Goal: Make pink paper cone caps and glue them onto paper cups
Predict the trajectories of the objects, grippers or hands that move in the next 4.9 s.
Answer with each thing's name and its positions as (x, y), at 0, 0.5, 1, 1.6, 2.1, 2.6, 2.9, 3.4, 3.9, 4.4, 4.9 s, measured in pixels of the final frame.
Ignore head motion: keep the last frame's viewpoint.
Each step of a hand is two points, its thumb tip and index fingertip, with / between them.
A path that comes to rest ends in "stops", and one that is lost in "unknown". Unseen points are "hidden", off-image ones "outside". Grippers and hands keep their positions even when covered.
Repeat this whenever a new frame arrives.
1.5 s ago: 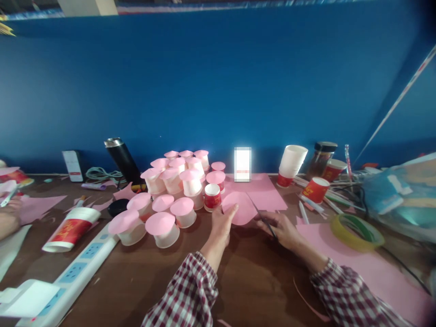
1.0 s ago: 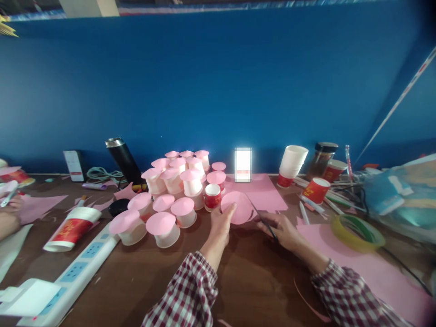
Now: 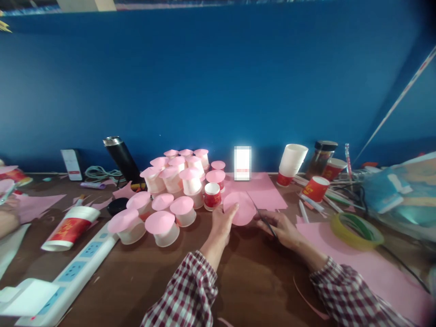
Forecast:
pink paper circle: (239, 207) (239, 207) (238, 207) (236, 206) (271, 231) (261, 206) (249, 210) (252, 206) (246, 201) (240, 198) (239, 199)
black-handled scissors: (263, 218) (263, 217) (263, 218) (263, 218) (278, 205) (278, 217) (273, 207) (274, 205) (269, 208) (263, 211) (259, 213)
left hand: (239, 203)/(238, 203) (239, 203)/(238, 202) (237, 202)/(236, 203) (236, 201)/(234, 201) (264, 223)/(267, 225) (267, 209)/(265, 206) (251, 208)/(246, 199) (252, 208)/(251, 202) (248, 205)/(246, 203) (244, 202)/(240, 202) (246, 203)/(241, 202)
right hand: (256, 224)/(254, 221) (258, 222)/(255, 222) (257, 224)/(254, 223) (257, 224)/(254, 224) (274, 203)/(266, 206) (270, 206)/(264, 212) (269, 206)/(263, 203) (265, 208)/(265, 197) (261, 210)/(260, 203) (257, 216)/(253, 212) (254, 220)/(250, 214)

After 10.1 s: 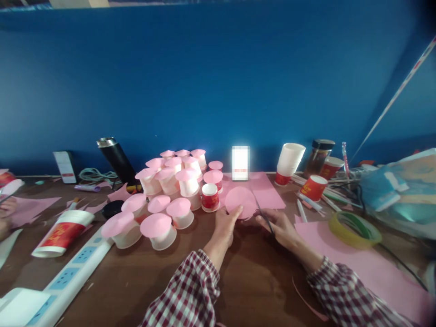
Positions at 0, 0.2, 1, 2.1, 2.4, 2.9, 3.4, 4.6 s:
left hand: (244, 205)/(242, 203) (244, 204)/(242, 204) (240, 202)/(238, 203) (234, 200)/(234, 202) (235, 201)/(234, 202) (240, 203)/(240, 203) (241, 204)/(241, 203) (238, 202)/(238, 202)

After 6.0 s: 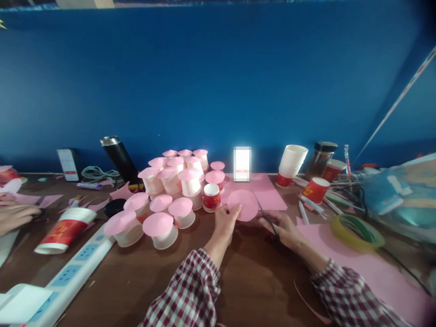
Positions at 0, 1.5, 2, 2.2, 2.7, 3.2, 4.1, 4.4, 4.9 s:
black-handled scissors: (267, 218) (266, 220) (272, 211) (273, 209) (267, 212) (265, 214) stops
left hand: (242, 204)/(242, 206) (235, 201)/(234, 203) (236, 201)/(235, 199) (238, 202)/(236, 200) (242, 203)/(241, 202) stops
right hand: (260, 220)/(257, 219) (259, 222)/(258, 225) (266, 211)/(262, 212) (266, 211)/(263, 207) (260, 217)/(257, 213) (259, 219)/(257, 218) stops

